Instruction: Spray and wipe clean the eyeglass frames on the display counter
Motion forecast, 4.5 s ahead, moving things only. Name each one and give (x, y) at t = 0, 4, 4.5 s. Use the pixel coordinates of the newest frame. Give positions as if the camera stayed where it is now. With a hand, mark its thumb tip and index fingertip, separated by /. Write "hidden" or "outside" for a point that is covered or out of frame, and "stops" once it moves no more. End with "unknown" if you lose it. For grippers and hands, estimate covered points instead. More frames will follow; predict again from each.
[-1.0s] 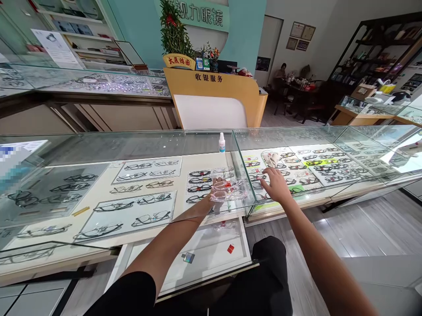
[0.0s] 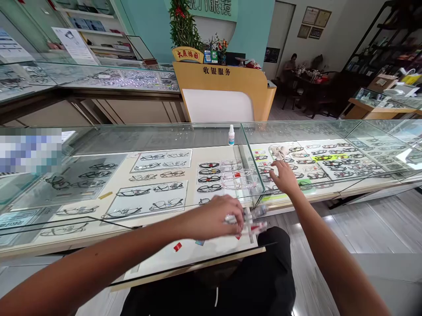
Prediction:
clear pink eyeglass frames: (251, 221) (232, 160) (232, 160)
transparent eyeglass frames: (232, 197) (235, 201) (250, 224)
left hand: (245, 233)/(241, 233) (237, 206)/(234, 205) (250, 233)/(244, 230)

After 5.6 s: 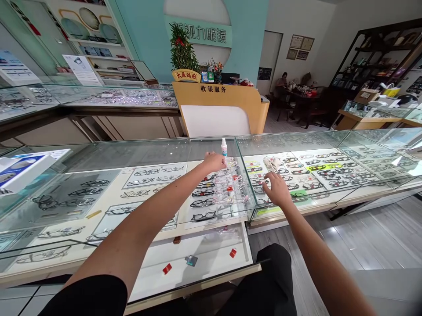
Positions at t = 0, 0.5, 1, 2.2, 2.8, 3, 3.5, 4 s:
bunch of thick black eyeglass frames: (203, 210) (203, 210) (203, 210) (208, 211) (207, 230) (210, 265) (197, 197) (198, 195)
left hand: (226, 167)/(223, 166) (218, 177)/(218, 172) (154, 244)/(156, 232) (207, 219)/(203, 218) (202, 239)/(202, 236) (202, 278)/(200, 277) (195, 204)/(189, 207) (197, 202)/(191, 206)

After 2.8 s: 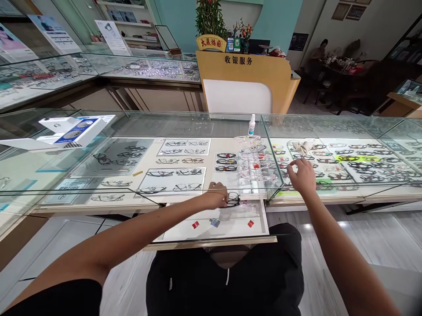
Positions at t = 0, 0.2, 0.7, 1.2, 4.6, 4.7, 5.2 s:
bunch of thick black eyeglass frames: (230, 199) (237, 226) (225, 168) (226, 166) (219, 165) stops
black eyeglass frames with yellow tag: (226, 165) (226, 165) hidden hidden hidden (235, 201) (227, 148)
left hand: (226, 205)/(226, 203) (231, 234)/(229, 233) (224, 173)/(219, 176) (226, 172)/(219, 175) unknown

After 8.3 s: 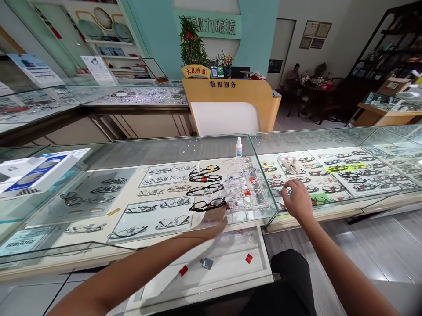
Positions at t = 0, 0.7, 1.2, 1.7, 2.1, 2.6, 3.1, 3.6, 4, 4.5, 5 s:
bunch of thin dark eyeglass frames: (174, 213) (174, 213) (174, 213) (174, 213) (174, 213) (174, 213) (172, 217) (164, 241) (116, 290) (151, 207) (149, 211)
right hand: (285, 188)/(284, 191) (284, 189)/(284, 192) (284, 188)/(284, 191) (267, 199)/(265, 198) (170, 265)/(168, 267) (171, 227)/(173, 218) (172, 222)/(174, 222) (166, 244)/(167, 245) (124, 293)/(121, 294) (151, 214)/(153, 217) (150, 222)/(151, 221)

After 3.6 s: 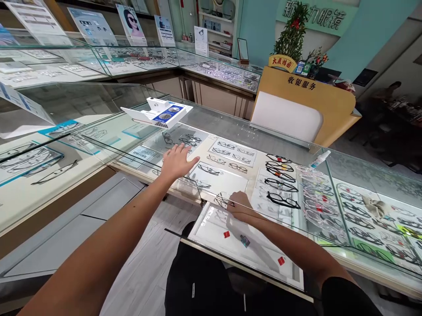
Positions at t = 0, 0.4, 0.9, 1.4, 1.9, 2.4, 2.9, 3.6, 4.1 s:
bunch of thin dark eyeglass frames: (226, 203) (223, 224) (240, 174) (238, 177) (242, 181) stops
thin bronze wire eyeglass frames: (239, 164) (239, 164) (239, 164) (239, 164) (239, 164) (239, 164) (238, 162) (234, 167) (220, 219)
right hand: (230, 207)/(230, 208) (234, 231)/(236, 231) (244, 181)/(244, 184) (241, 186)/(242, 186) (211, 223)/(210, 223) unknown

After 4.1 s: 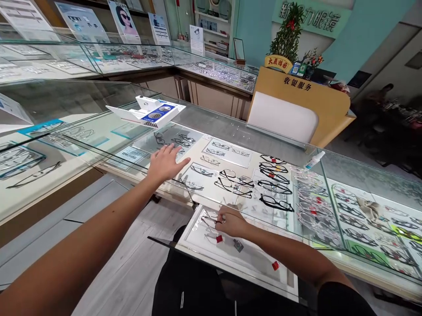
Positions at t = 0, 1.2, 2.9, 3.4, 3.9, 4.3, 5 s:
thin bronze wire eyeglass frames: (212, 224) (240, 164) stops
thin silver wire eyeglass frames: (241, 153) hidden hidden hidden (221, 190) (204, 221) (243, 152)
right hand: (217, 224)/(220, 223) (241, 166)/(242, 167) unknown

